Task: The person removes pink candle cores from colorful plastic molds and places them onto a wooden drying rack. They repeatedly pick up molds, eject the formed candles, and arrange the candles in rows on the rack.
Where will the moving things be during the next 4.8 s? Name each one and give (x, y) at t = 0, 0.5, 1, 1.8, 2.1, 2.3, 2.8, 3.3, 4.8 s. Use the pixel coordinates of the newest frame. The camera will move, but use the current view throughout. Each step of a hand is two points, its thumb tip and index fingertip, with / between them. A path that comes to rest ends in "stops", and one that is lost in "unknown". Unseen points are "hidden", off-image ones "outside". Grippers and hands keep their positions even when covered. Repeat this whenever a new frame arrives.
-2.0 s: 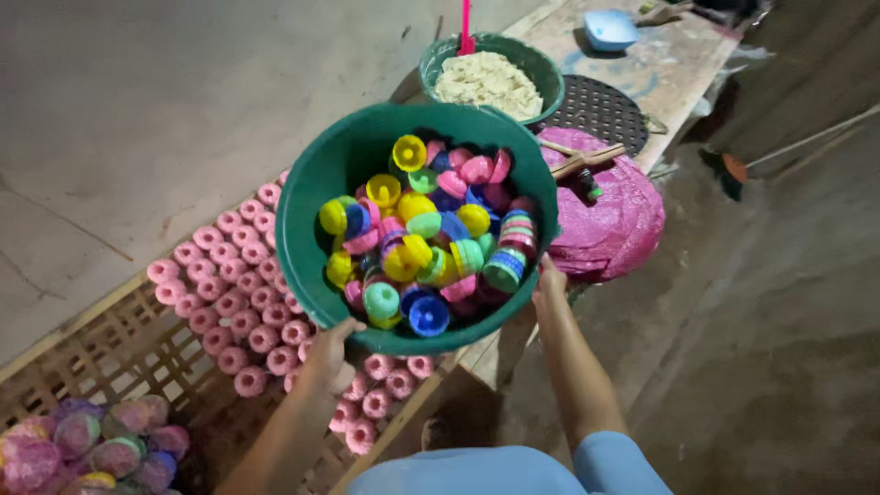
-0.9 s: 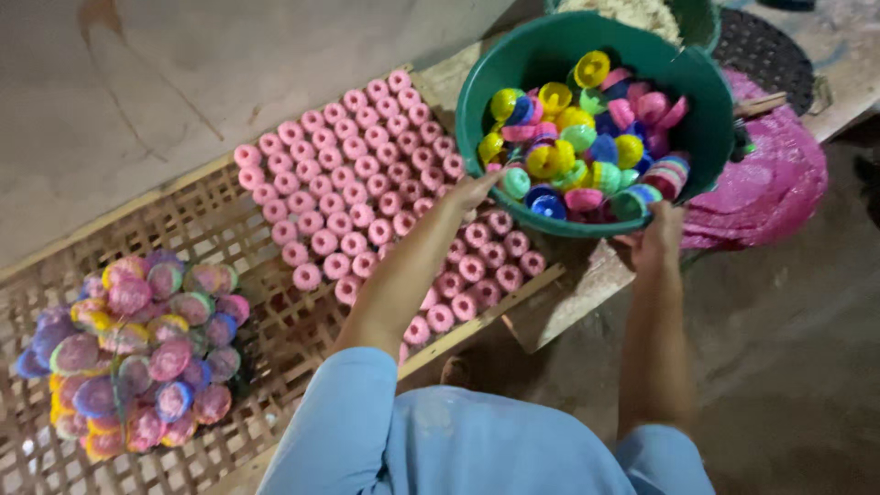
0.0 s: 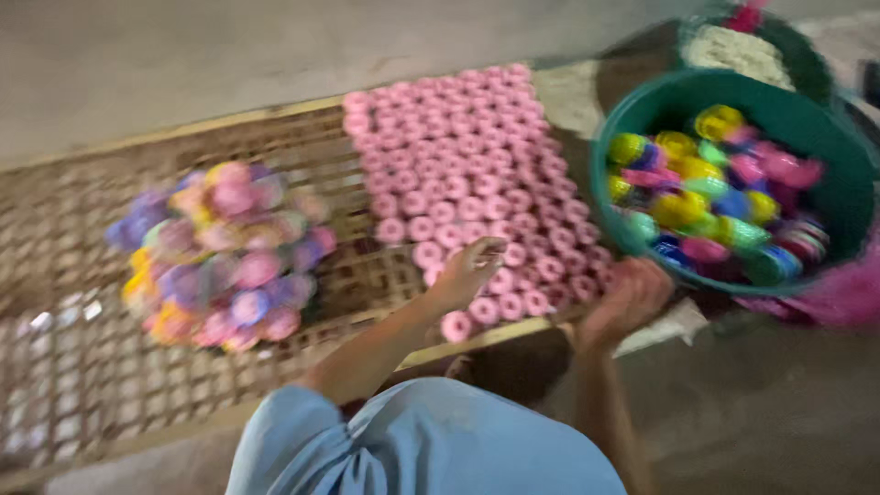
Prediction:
round woven tray with green string: (236, 268) (231, 278) (225, 278) (261, 260) (314, 238) (288, 226) (206, 180) (290, 217) hidden
pile of colorful filled molds: (223, 257) (223, 255) (231, 255) (265, 245) (225, 232) (206, 224) (216, 213) stops
left hand: (503, 260)/(504, 242) (108, 275)/(113, 252) (98, 266)/(112, 248) (86, 238)/(110, 211) (83, 237)/(99, 209) (93, 243)/(103, 216) (110, 348)/(94, 312) (185, 356)/(153, 310) (167, 333)/(142, 305)
right hand: (629, 276)/(628, 265) (289, 282)/(298, 263) (294, 267)/(308, 261) (343, 232)/(360, 220) (362, 215)/(367, 212) (324, 203)/(332, 210) (210, 240)/(220, 248) (351, 280)/(364, 271) (329, 381)/(331, 379)

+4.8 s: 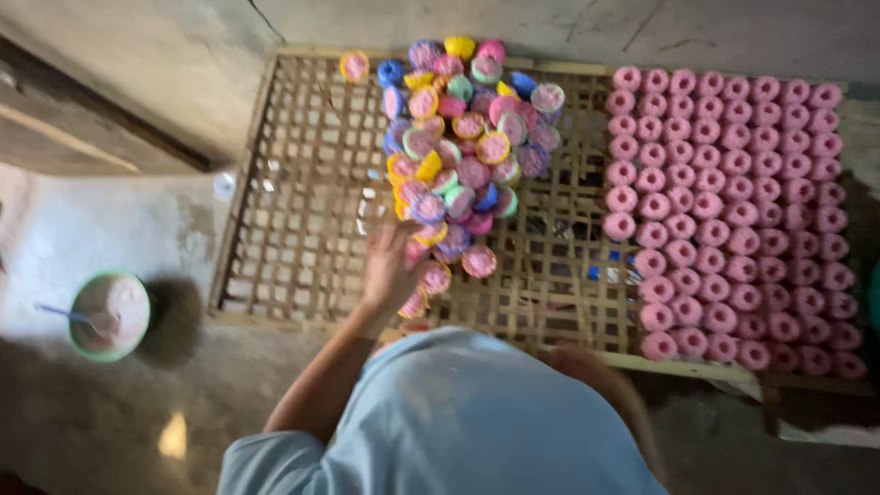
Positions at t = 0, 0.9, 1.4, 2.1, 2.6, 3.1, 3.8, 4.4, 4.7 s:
mint green plastic mold: (505, 203) (573, 240) (603, 199) hidden hidden hidden hidden hidden hidden
blue plastic mold: hidden hidden (556, 249) (596, 196) stops
pink plastic mold: hidden hidden (491, 223) (520, 221) (578, 228) (597, 193) stops
orange-yellow plastic mold: hidden hidden hidden (493, 264) (489, 265) (544, 238) hidden hidden hidden
yellow plastic mold: hidden hidden hidden hidden hidden (512, 158) (503, 156) (602, 250) (612, 216)
pink ring candle: hidden hidden hidden hidden (553, 231) (554, 241) (555, 254) stops
left hand: (431, 259)/(421, 227) (495, 207)/(501, 171) (538, 280)/(553, 249) (521, 249)/(526, 201) (487, 292)/(492, 262) (543, 266)/(550, 219) (505, 170)/(521, 141) (546, 211)/(549, 152) (515, 185)/(518, 143)
right hand: (541, 353)/(536, 350) (557, 248)/(583, 236) (570, 257)/(568, 248) (576, 216)/(578, 215) (573, 229)/(592, 225) (552, 243)/(542, 244) outside (580, 265)/(611, 251) (612, 220)/(623, 217)

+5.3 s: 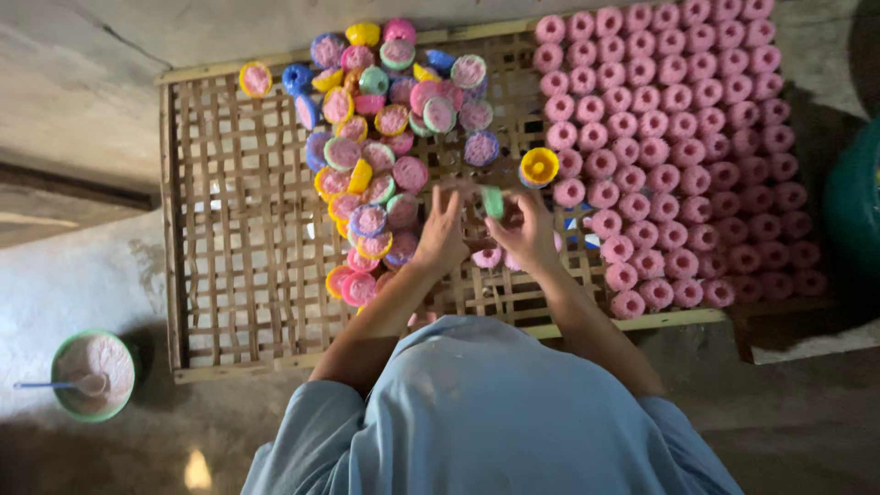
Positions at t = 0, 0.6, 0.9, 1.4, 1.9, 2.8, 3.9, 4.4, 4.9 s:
mint green plastic mold: (492, 203) (502, 197) (741, 194) hidden hidden hidden hidden hidden hidden
yellow plastic mold: hidden hidden hidden (540, 260) (653, 247) hidden hidden hidden hidden
pink ring candle: (511, 235) (511, 235) (511, 235) (511, 235) (511, 235) (511, 235) (512, 236) (564, 247) (586, 247)
pink ring candle: (548, 242) (548, 242) (548, 242) (548, 242) (548, 242) (548, 242) (580, 219) stops
pink ring candle: hidden (464, 213) (507, 213) stops
left hand: (478, 236)/(469, 186) (466, 228)/(463, 194) (519, 212)/(517, 176) (532, 288)/(546, 243) (549, 198)/(538, 133) (544, 242)/(545, 208) (503, 228)/(514, 217) (554, 243)/(544, 213) (505, 245)/(507, 229)
right hand: (491, 220)/(500, 200) (500, 215)/(514, 191) (730, 207)/(757, 180) (548, 270)/(559, 245) (656, 264)/(714, 248) outside (590, 215)/(599, 193) (564, 245)/(580, 223) (594, 244)/(606, 230)

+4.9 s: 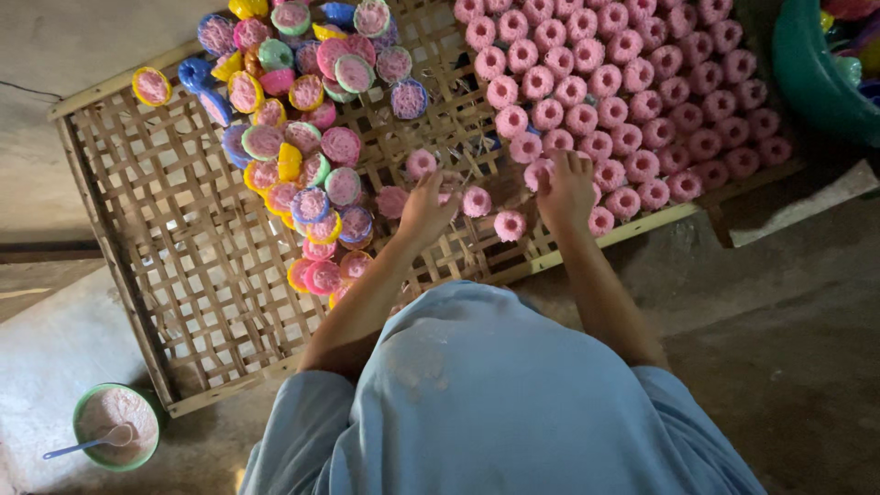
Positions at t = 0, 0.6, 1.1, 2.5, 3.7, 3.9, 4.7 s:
mint green plastic mold: hidden hidden hidden (341, 73) (405, 145) (400, 133) hidden
mint green plastic mold: hidden hidden hidden hidden hidden (337, 90) (368, 74)
pink ring candle: (510, 226) (546, 208) (553, 201) hidden hidden hidden hidden
left hand: (457, 194)/(455, 177) (456, 203)/(457, 188) (420, 164)/(410, 135) (348, 97)/(347, 54) (404, 138)/(408, 122) (386, 128)/(377, 111) (373, 87)/(361, 57)
right hand: (546, 169)/(554, 152) (547, 200)/(563, 191) (480, 203)/(492, 194) (395, 85)/(399, 71) (412, 167)/(403, 133) (405, 160)/(403, 119) (513, 100)/(502, 101)

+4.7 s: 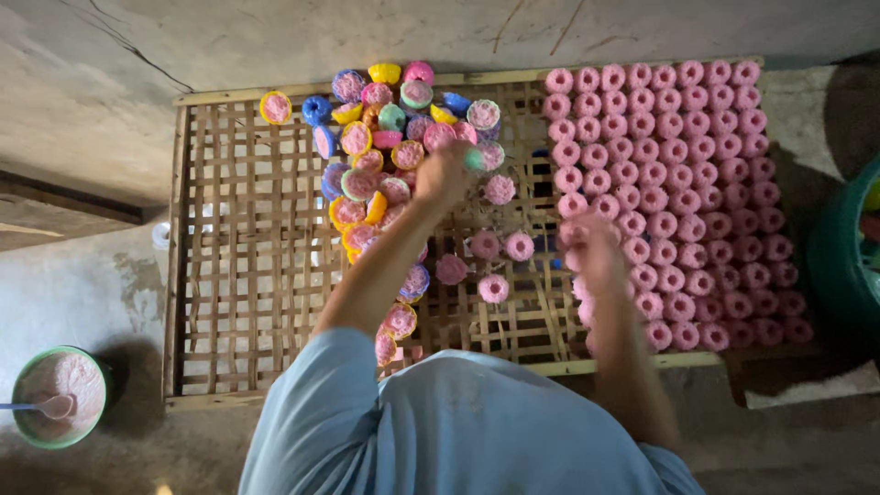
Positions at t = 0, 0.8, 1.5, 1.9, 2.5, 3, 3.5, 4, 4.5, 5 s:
mint green plastic mold: (473, 159) (576, 182) hidden hidden hidden hidden hidden hidden hidden hidden
pink plastic mold: hidden (425, 132) (481, 243) (516, 222) hidden hidden hidden hidden hidden hidden
pink plastic mold: hidden hidden (431, 207) (431, 208) (501, 222) (531, 282) hidden hidden hidden hidden
pink plastic mold: hidden hidden hidden hidden hidden hidden (436, 210) (521, 263) hidden hidden
left hand: (472, 171)/(470, 145) (447, 127)/(440, 124) (481, 251)/(487, 220) (445, 235)/(433, 179) (511, 262)/(511, 200) (452, 242)/(450, 192) (443, 210)/(440, 182) (452, 277)/(448, 206) (399, 260)/(383, 225) (477, 301)/(471, 235)
right hand: (590, 219)/(576, 215) (576, 195)/(588, 191) (493, 252)/(486, 247) (509, 226)/(529, 205) (578, 235)/(561, 227) (515, 294)/(535, 265) (631, 242)/(639, 232) (490, 287)/(524, 265) (800, 233)/(797, 224) (485, 277)/(492, 263)

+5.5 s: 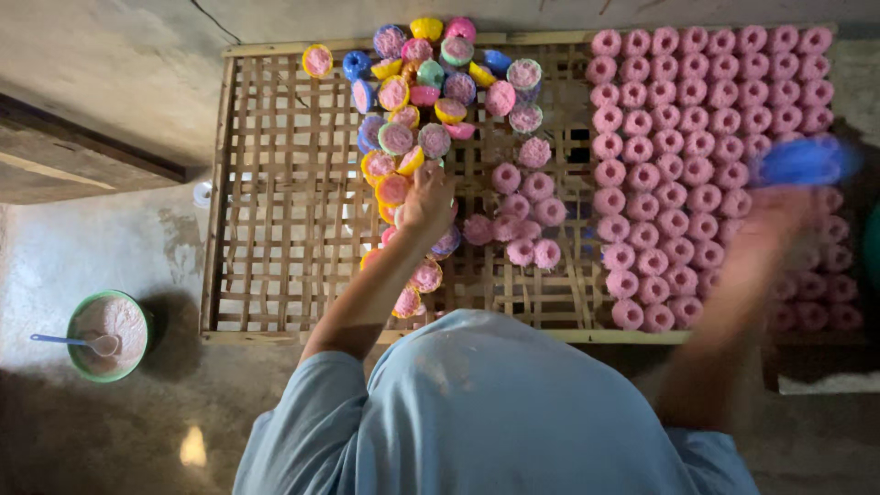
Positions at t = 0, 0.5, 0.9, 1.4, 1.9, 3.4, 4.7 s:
mint green plastic mold: (442, 198) (443, 198) (444, 195) (547, 191) hidden hidden hidden
pink plastic mold: hidden hidden hidden hidden (443, 208) (530, 232) hidden
left hand: (444, 208)/(452, 179) (436, 213)/(445, 173) (440, 212)/(445, 166) (460, 192)/(463, 156) (482, 190)/(482, 135) (524, 248)/(544, 202) (499, 239)/(495, 211)
right hand: (786, 194)/(785, 188) (496, 222)/(493, 209) (437, 194)/(442, 189) (532, 209)/(555, 191) (548, 206)/(547, 198) (535, 248)/(543, 233) (539, 89)/(533, 88)

